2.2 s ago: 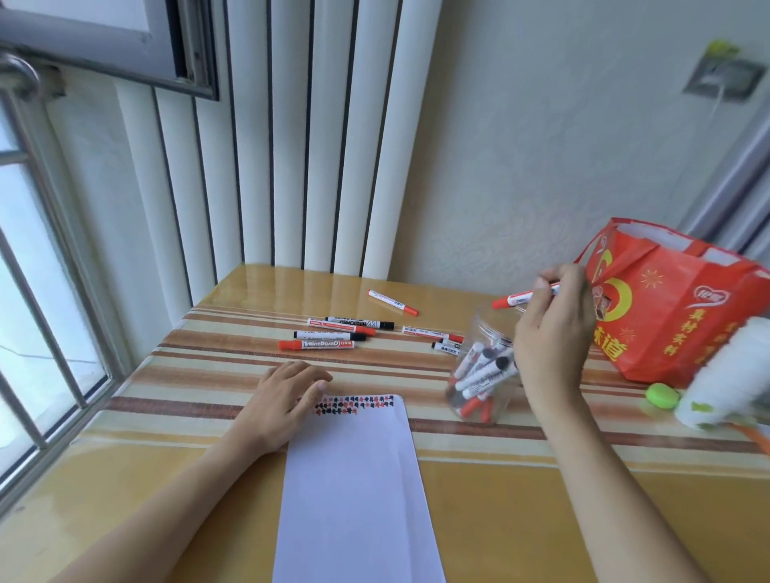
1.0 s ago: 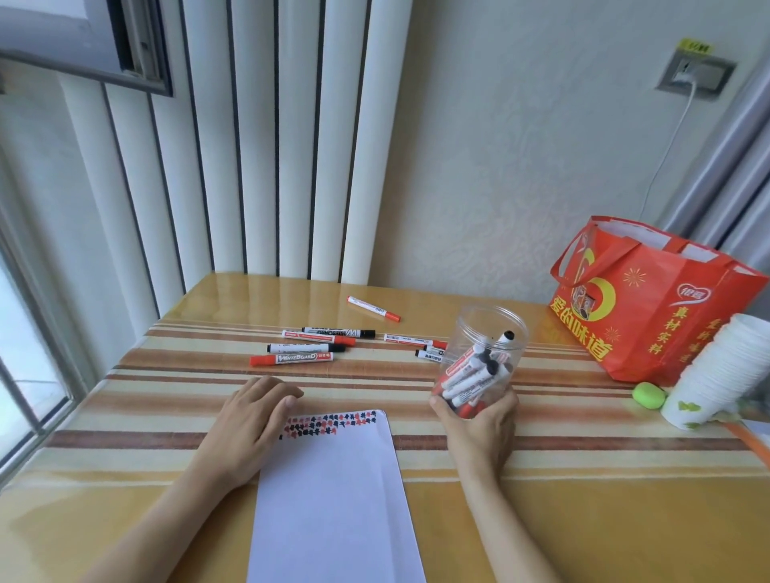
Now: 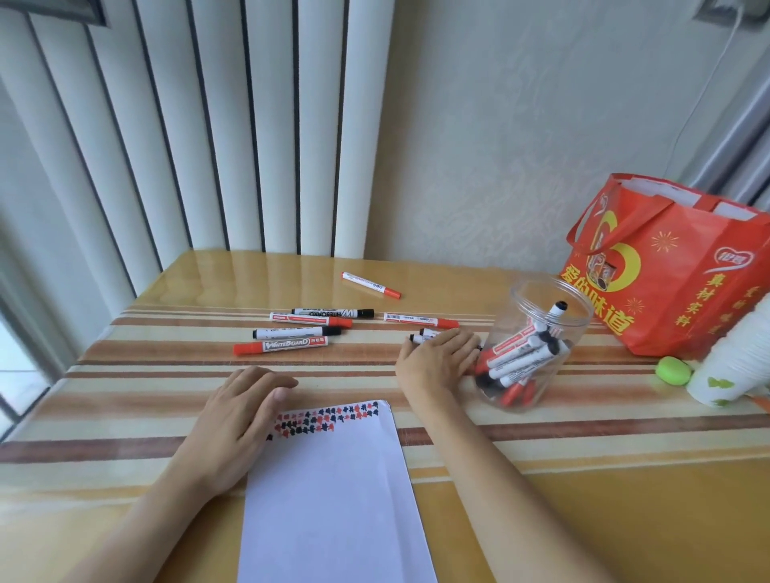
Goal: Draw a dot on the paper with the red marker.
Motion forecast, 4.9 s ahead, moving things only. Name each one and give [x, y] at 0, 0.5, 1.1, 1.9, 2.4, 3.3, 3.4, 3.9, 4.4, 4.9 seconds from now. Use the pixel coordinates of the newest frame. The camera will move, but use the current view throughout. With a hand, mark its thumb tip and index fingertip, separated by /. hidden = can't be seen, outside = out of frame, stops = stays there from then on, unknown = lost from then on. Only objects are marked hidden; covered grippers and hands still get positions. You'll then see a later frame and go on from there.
red-capped marker: [420, 320] [418, 320] [375, 348] [319, 406] [304, 419] [350, 396] [359, 401] [387, 386] [383, 395] [379, 399]
black-capped marker: [423, 341] [411, 368] stops
left hand: [278, 387]/[298, 386] [277, 383]/[298, 385] [284, 394]/[294, 384] [288, 397]/[289, 400] [272, 411]/[289, 414] [305, 426]/[304, 368] [308, 434]/[304, 370] [308, 441]/[315, 393] stops
right hand: [411, 340]/[462, 331] [378, 332]/[410, 310] [359, 341]/[371, 339] [327, 399]/[343, 405] [295, 422]/[305, 417] [344, 398]/[333, 377] [328, 400]/[335, 392] [354, 397]/[362, 402] [350, 406]/[370, 411] [347, 410]/[365, 414]

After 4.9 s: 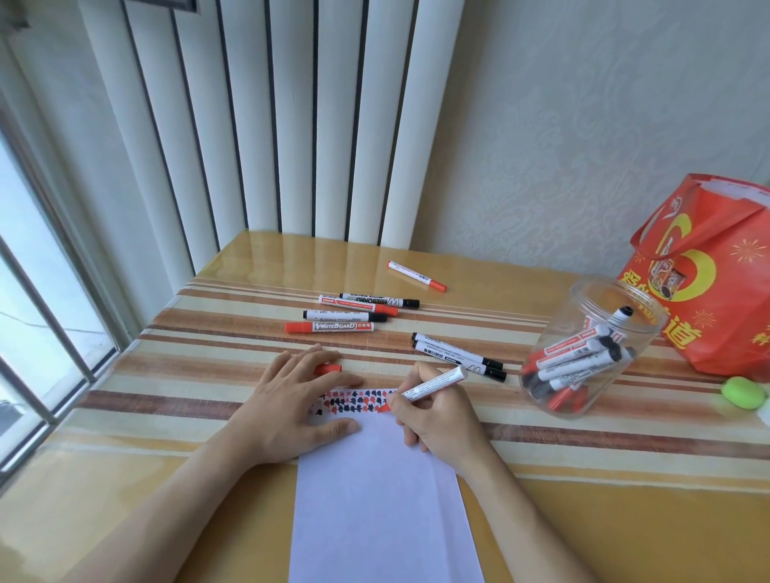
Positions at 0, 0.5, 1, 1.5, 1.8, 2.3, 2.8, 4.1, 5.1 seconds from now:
clear plastic jar: [591, 347] [591, 347] [591, 347] [591, 347] [591, 347] [591, 347] [591, 347] [591, 347] [543, 392]
red-capped marker: [427, 387] [429, 385] [431, 386] [427, 378] [415, 383] [396, 385] [386, 391] [648, 251] hidden
left hand: [355, 418]/[360, 376] [356, 419]/[360, 377] [349, 407]/[360, 378] [319, 374]/[327, 368] [321, 375]/[335, 367] [352, 386]/[361, 377] [352, 385]/[354, 385] [347, 377]/[360, 363] [354, 382]/[363, 380]
right hand: [392, 395]/[409, 401] [396, 392]/[413, 400] [397, 394]/[413, 400] [399, 372]/[391, 368] [400, 378]/[399, 381] [389, 374]/[375, 373] [387, 400]/[392, 390] [686, 262]/[689, 232] [532, 351]/[533, 346]

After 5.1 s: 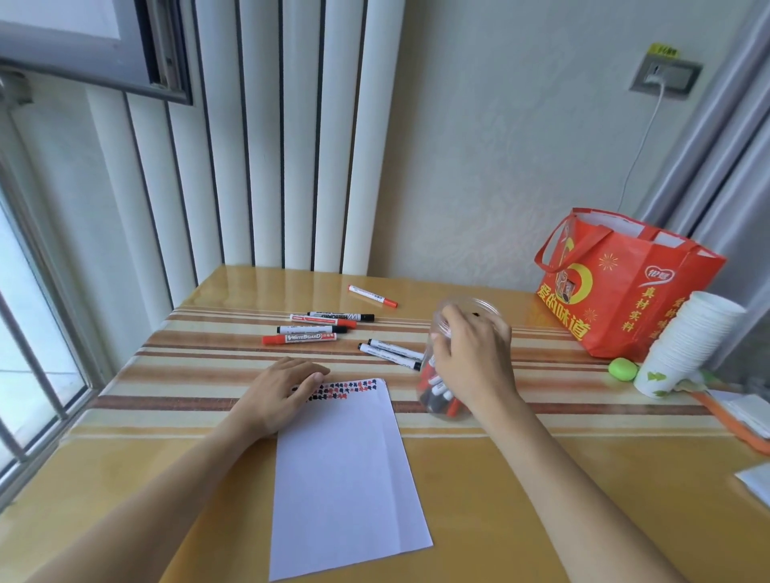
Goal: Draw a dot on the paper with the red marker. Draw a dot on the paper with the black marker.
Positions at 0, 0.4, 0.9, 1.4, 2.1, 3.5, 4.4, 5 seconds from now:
black-capped marker: [390, 357] [390, 357] [377, 352] [361, 335] [351, 371] [345, 375] [380, 370] [390, 368]
left hand: [319, 370]/[328, 373] [314, 363]/[327, 369] [310, 369]/[323, 369] [315, 370]/[324, 360] [317, 365]/[321, 372] [312, 365]/[311, 374] [310, 375]/[310, 359] [310, 375]/[310, 358]
right hand: [445, 335]/[445, 330] [392, 331]/[382, 327] [397, 363]/[397, 348] [361, 353]/[361, 352] [355, 361]/[353, 372] [329, 376]/[343, 385] [360, 364]/[363, 361] [367, 377]/[376, 382]

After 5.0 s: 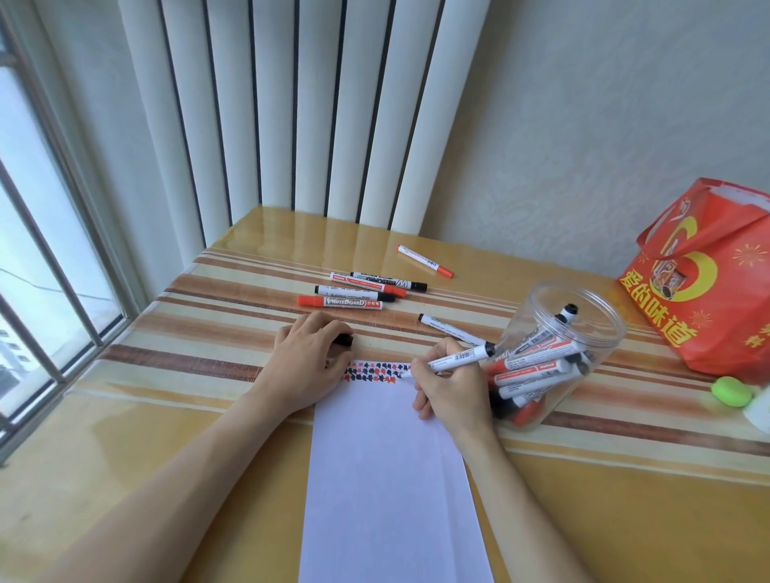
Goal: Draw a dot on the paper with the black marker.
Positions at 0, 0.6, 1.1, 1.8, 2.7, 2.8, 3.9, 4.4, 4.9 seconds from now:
black-capped marker: [452, 361] [452, 362] [453, 361] [433, 357] [397, 364] [394, 365] [626, 258] hidden hidden
black-capped marker: [454, 332] [454, 332] [454, 332] [454, 332] [454, 332] [454, 332] [454, 332] [454, 332] [432, 329]
left hand: [350, 350]/[351, 329] [349, 350]/[351, 330] [349, 350]/[351, 331] [355, 346]/[368, 338] [350, 348]/[367, 339] [353, 351]/[366, 347] [357, 339]/[369, 340] [348, 349]/[355, 340] [356, 353]/[361, 329]
right hand: [419, 364]/[429, 372] [419, 367]/[430, 375] [420, 365]/[431, 373] [405, 348]/[406, 346] [392, 375]/[401, 364] [394, 377]/[401, 367] [665, 245]/[676, 234] [516, 305]/[498, 301] [446, 332]/[440, 327]

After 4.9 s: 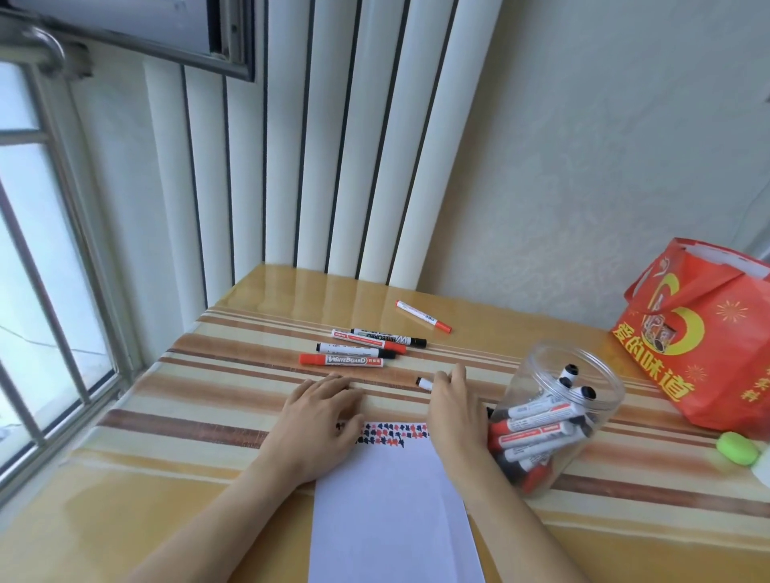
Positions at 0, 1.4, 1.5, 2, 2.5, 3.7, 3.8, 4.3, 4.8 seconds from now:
black-capped marker: [433, 387] [380, 432] [377, 432] [436, 395] [447, 386] [459, 423] stops
left hand: [358, 414]/[363, 388] [373, 412]/[364, 427] [374, 413]/[367, 429] [343, 399]/[343, 404] [365, 461]/[362, 400] [368, 470]/[360, 407] [367, 469]/[360, 408] [364, 461]/[361, 409] [345, 422]/[359, 400]
right hand: [448, 391]/[442, 385] [376, 425]/[388, 439] [370, 426]/[384, 437] [439, 412]/[427, 382] [432, 421]/[428, 397] [427, 429]/[434, 441] stops

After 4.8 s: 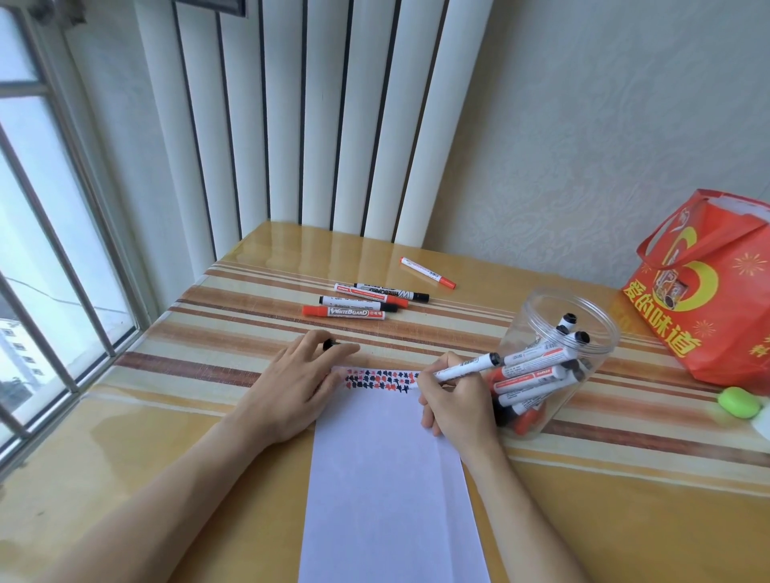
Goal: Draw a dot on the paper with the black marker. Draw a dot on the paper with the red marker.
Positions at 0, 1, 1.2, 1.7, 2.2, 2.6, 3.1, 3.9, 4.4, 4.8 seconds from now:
clear plastic jar: [551, 363] [551, 363] [551, 363] [551, 363] [551, 363] [551, 363] [551, 363] [532, 376] [545, 363] [545, 363]
black-capped marker: [460, 370] [405, 369] [400, 372] [380, 374] [383, 385] [378, 386] [448, 305] hidden hidden hidden
left hand: [343, 366]/[358, 347] [345, 376]/[359, 352] [343, 378]/[357, 354] [344, 369]/[352, 363] [346, 374]/[349, 373] [345, 376]/[347, 379] [359, 379]/[366, 344] [358, 387]/[367, 351] [357, 378]/[367, 351] [355, 374]/[368, 350]
right hand: [424, 377]/[431, 387] [395, 368]/[383, 364] [395, 369]/[381, 367] [406, 359]/[412, 357] [382, 391]/[385, 383] [376, 382]/[388, 396] [474, 293]/[480, 286] [537, 300]/[536, 327] [405, 313]/[392, 307] [363, 321]/[363, 313]

